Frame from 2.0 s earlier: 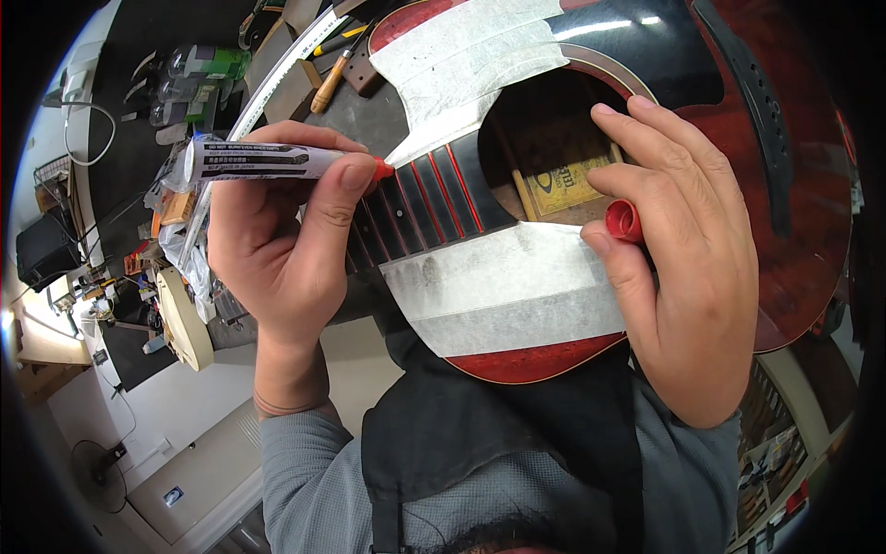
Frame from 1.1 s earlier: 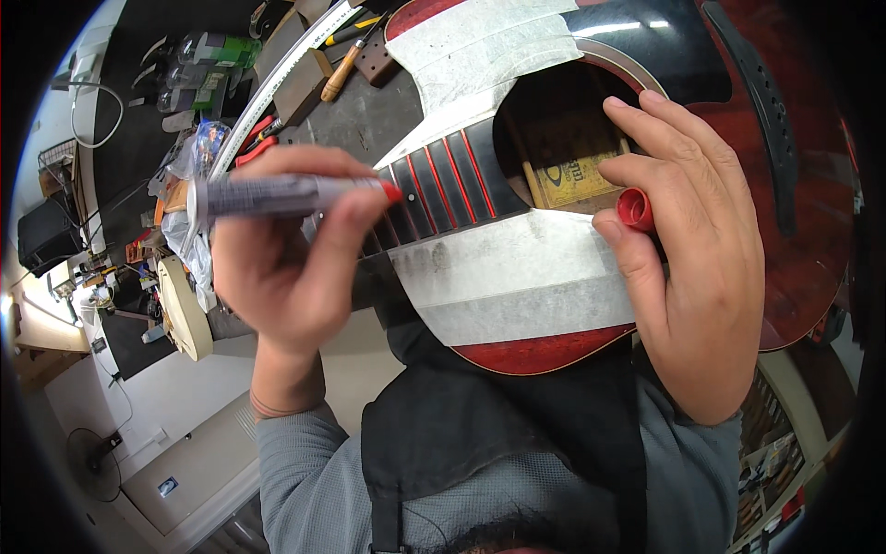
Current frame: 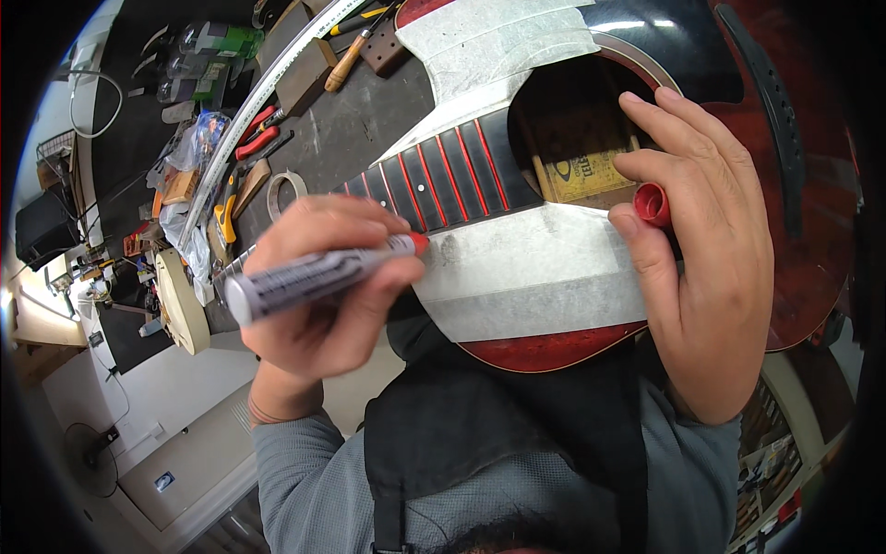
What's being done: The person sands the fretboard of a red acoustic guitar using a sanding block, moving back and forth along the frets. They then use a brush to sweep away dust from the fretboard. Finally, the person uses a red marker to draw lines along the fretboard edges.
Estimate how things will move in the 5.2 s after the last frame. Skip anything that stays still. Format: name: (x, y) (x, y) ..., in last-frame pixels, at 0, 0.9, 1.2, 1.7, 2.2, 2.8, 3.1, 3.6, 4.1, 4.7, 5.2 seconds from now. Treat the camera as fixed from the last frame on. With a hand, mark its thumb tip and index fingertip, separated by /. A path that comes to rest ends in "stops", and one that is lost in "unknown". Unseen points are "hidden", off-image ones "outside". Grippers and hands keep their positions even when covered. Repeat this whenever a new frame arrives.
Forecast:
red marker with white barrel: (327, 273) (285, 176) (317, 266) (264, 171) (271, 184) (268, 254) (254, 183) (262, 208) (255, 248) (247, 203) (277, 299)
red marker cap: (653, 205) (655, 202) (657, 200) (657, 200) (658, 199) (663, 198) (663, 198) (667, 195) (670, 195) stops
left hand: (415, 259)/(370, 224) (357, 169)/(323, 140) (397, 248)/(356, 215) (326, 162)/(296, 142) (337, 175)/(304, 151) (339, 239)/(293, 213) (309, 176)/(276, 154) (322, 195)/(292, 173) (314, 231)/(279, 210) (302, 193)/(274, 173) (339, 280)/(297, 254)
right hand: (648, 206)/(647, 169) (650, 201)/(648, 167) (650, 201)/(648, 167) (650, 199)/(647, 166) (649, 199)/(646, 165) (653, 197)/(647, 166) (653, 197)/(647, 163) (656, 195)/(646, 159) (657, 193)/(646, 158) stops

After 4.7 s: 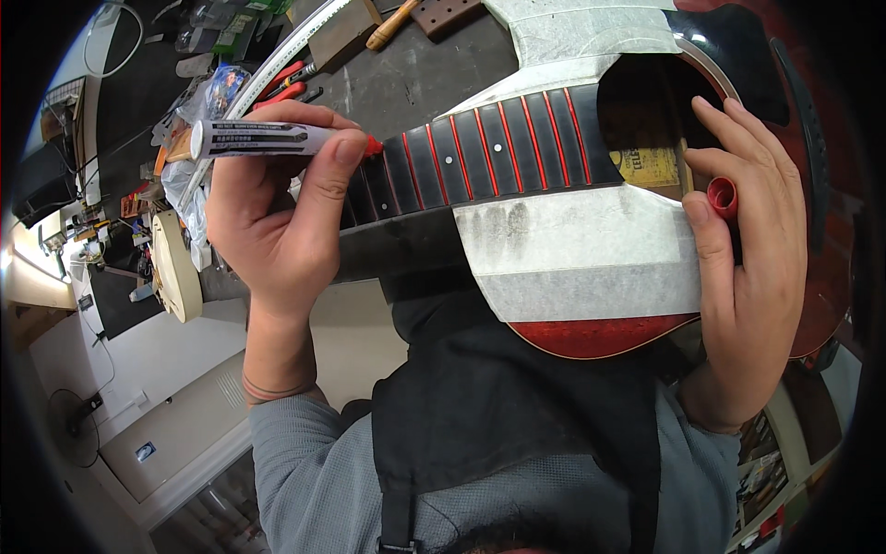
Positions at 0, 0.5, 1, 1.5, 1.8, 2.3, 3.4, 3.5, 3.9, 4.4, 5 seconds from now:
red marker with white barrel: (285, 140) (309, 255) (264, 140) (276, 140) (297, 210) (238, 162) (288, 135) (289, 147) (324, 255) (247, 148) (262, 182)
red marker cap: (723, 197) (725, 193) (729, 195) (730, 193) (734, 191) (740, 193) (750, 162) stops
left hand: (354, 136)/(322, 111) (385, 240)/(342, 203) (319, 139)/(291, 114) (340, 141)/(307, 119) (352, 204)/(323, 178) (278, 169)/(267, 149) (328, 155)/(302, 131) (330, 165)/(305, 142) (365, 244)/(332, 221) (295, 157)/(278, 136) (314, 190)/(289, 169)
right hand: (712, 193)/(705, 156) (717, 191)/(709, 157) (719, 190)/(711, 155) (721, 188)/(712, 157) (725, 188)/(715, 156) (722, 187)/(715, 158) (729, 154)/(725, 124) (730, 153)/(725, 124) (733, 154)/(727, 128) (728, 153)/(721, 91) (728, 152)/(723, 112)

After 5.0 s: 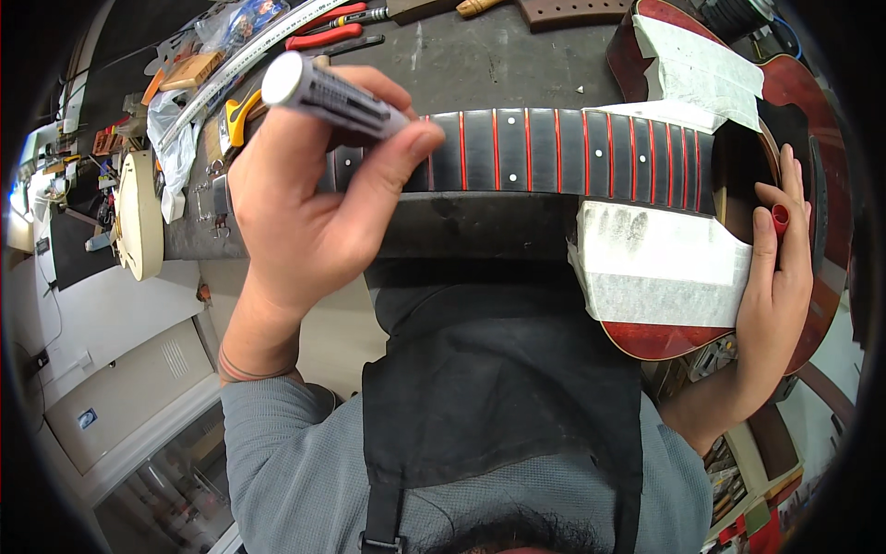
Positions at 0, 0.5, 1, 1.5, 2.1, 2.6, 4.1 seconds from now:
red marker with white barrel: (346, 104) (302, 83) (314, 73) (310, 206) (278, 91) (286, 176) (229, 171)
left hand: (415, 134)/(394, 99) (366, 104)/(350, 77) (381, 96)/(355, 65) (383, 200)/(350, 177) (341, 103)/(322, 81) (349, 180)/(325, 150) (283, 173)/(265, 156)
right hand: (766, 210)/(763, 177) (765, 209)/(778, 153) (765, 207)/(766, 176) (765, 208)/(779, 155) (766, 210)/(778, 157) (768, 210)/(773, 168) (772, 211)/(771, 183)

